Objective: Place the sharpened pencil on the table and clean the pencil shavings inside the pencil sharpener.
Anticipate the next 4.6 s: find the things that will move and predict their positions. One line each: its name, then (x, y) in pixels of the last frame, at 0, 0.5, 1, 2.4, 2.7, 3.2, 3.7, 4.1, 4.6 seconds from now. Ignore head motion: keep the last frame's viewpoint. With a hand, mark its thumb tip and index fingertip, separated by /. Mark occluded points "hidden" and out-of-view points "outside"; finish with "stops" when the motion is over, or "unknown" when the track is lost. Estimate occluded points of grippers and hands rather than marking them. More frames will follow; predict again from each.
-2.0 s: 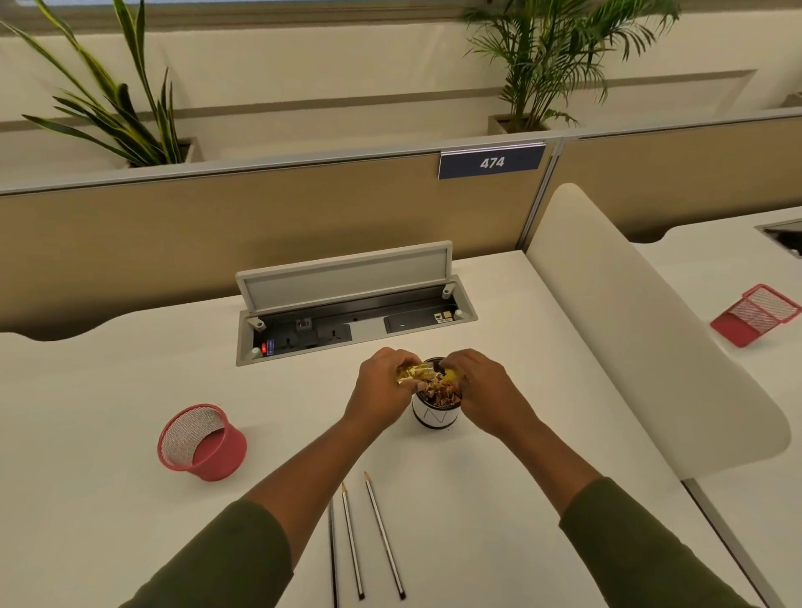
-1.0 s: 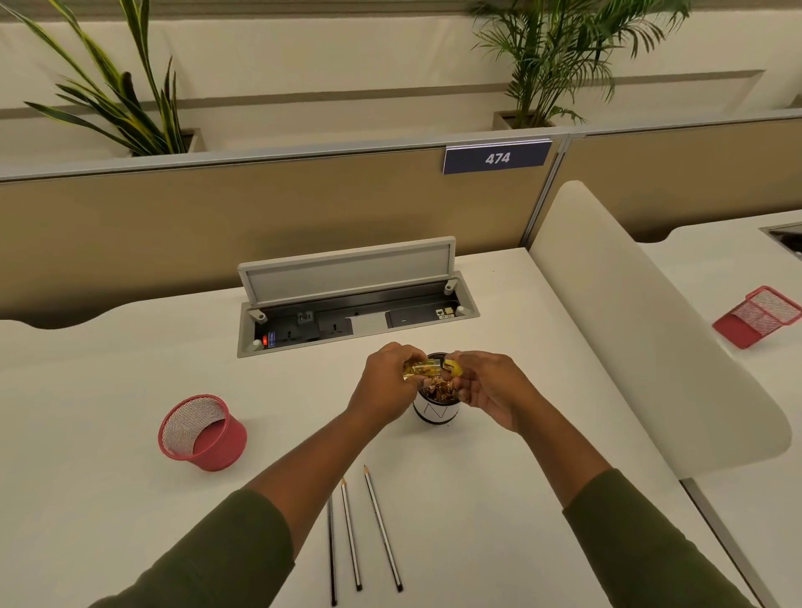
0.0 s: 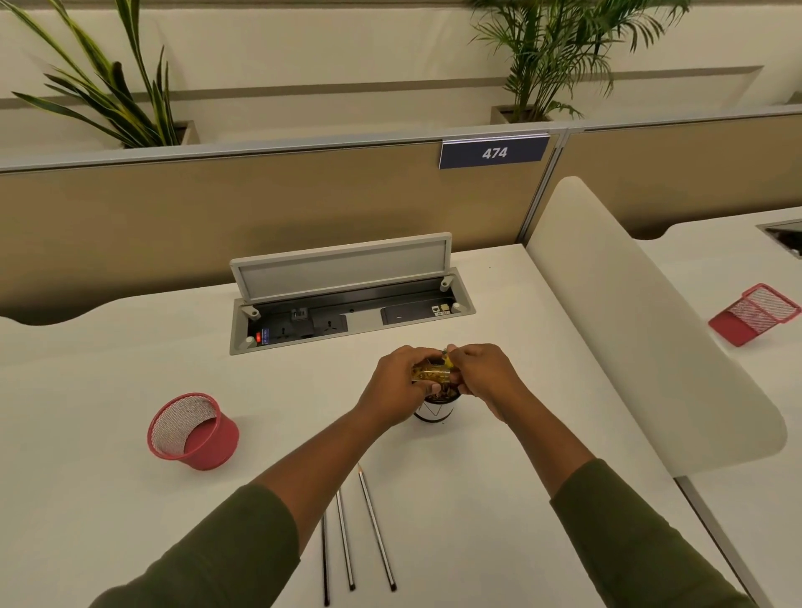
left hand: (436, 383)/(440, 350) (434, 379)/(433, 349) (436, 381)/(437, 348) (432, 372)/(433, 348) (431, 373)/(434, 351) (430, 371)/(426, 350) (430, 388)/(451, 355) (426, 387)/(452, 351) (419, 389)/(439, 366)
right hand: (449, 343)/(444, 360) (445, 339)/(442, 361) (444, 339)/(444, 366) (457, 362)/(457, 344) (450, 373)/(443, 352) (466, 364)/(448, 359) (464, 353)/(452, 350) (462, 345)/(454, 350) (463, 343)/(457, 347)

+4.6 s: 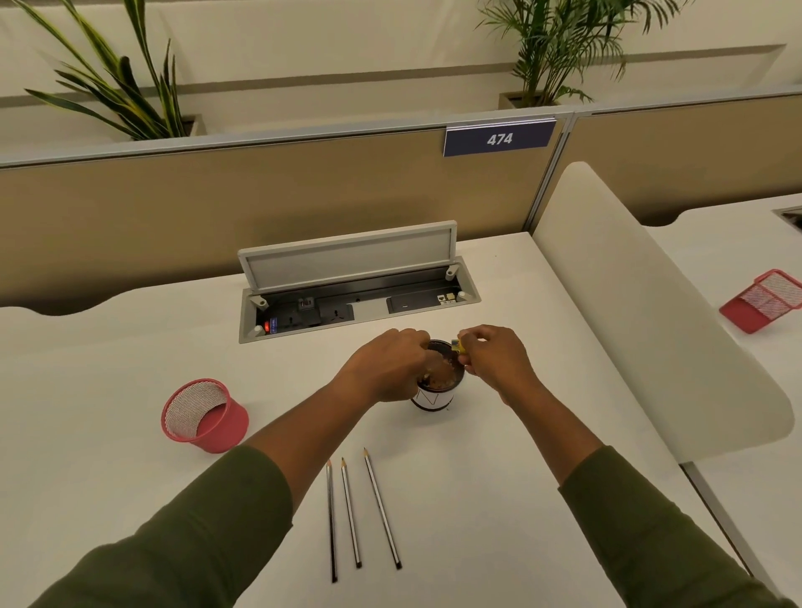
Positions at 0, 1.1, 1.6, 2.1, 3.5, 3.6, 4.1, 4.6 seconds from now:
yellow pencil sharpener: (459, 346) (445, 349) (449, 352) (447, 350) (440, 352) (445, 347) (428, 373) (378, 429)
clear yellow sharpener cover: hidden hidden (420, 343) (418, 345) (399, 335) (398, 335) (391, 371) (353, 429)
left hand: (423, 374)/(443, 352) (418, 347)/(427, 338) (421, 383)/(437, 355) (415, 375)/(438, 347) (408, 356)/(418, 333) (404, 353)/(415, 333) (399, 373)/(404, 358) (371, 430)/(375, 411)
right hand: (467, 329)/(461, 333) (452, 334)/(442, 340) (451, 336)/(441, 345) (451, 330)/(441, 340) (446, 365)/(434, 339) (453, 349)/(442, 332) (445, 366)/(426, 362) (397, 413)/(388, 407)

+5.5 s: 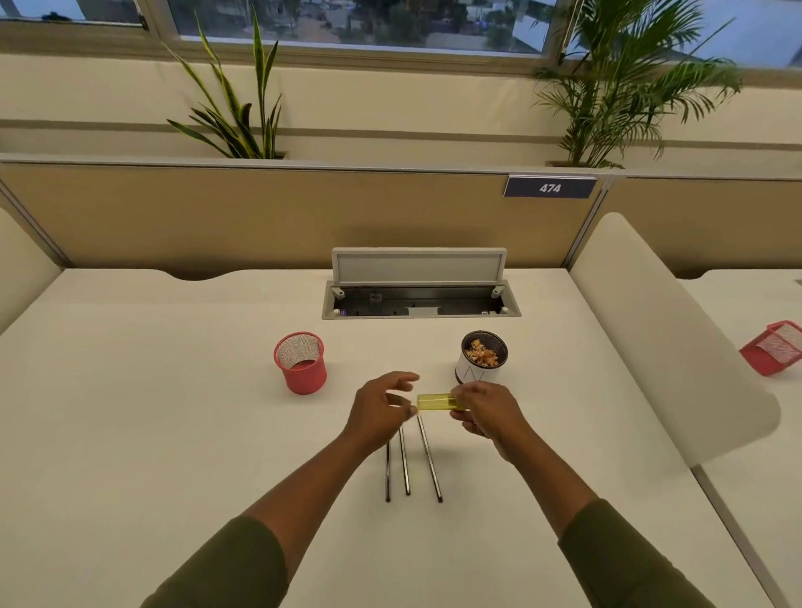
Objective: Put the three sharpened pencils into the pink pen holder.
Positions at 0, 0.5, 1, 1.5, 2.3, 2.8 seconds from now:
yellow pencil sharpener: (437, 401) (470, 448) (464, 443) (459, 438) hidden hidden
dark striped pencil: (388, 469) (388, 469) (388, 469) (377, 449) (316, 379) (284, 327)
silver striped pencil: (405, 459) (405, 459) (405, 459) (405, 459) (360, 388) (299, 320)
silver striped pencil: (430, 459) (430, 459) (430, 459) (425, 457) (365, 394) (303, 325)
left hand: (413, 412)/(419, 380) (392, 436)/(384, 434) (380, 442)/(378, 438) (376, 434)/(373, 432) (311, 364)/(308, 354) (279, 315)/(275, 312)
right hand: (459, 395)/(452, 397) (452, 411)/(463, 417) (438, 421)/(455, 414) (417, 433)/(418, 429) (359, 372)/(359, 376) (292, 309)/(296, 304)

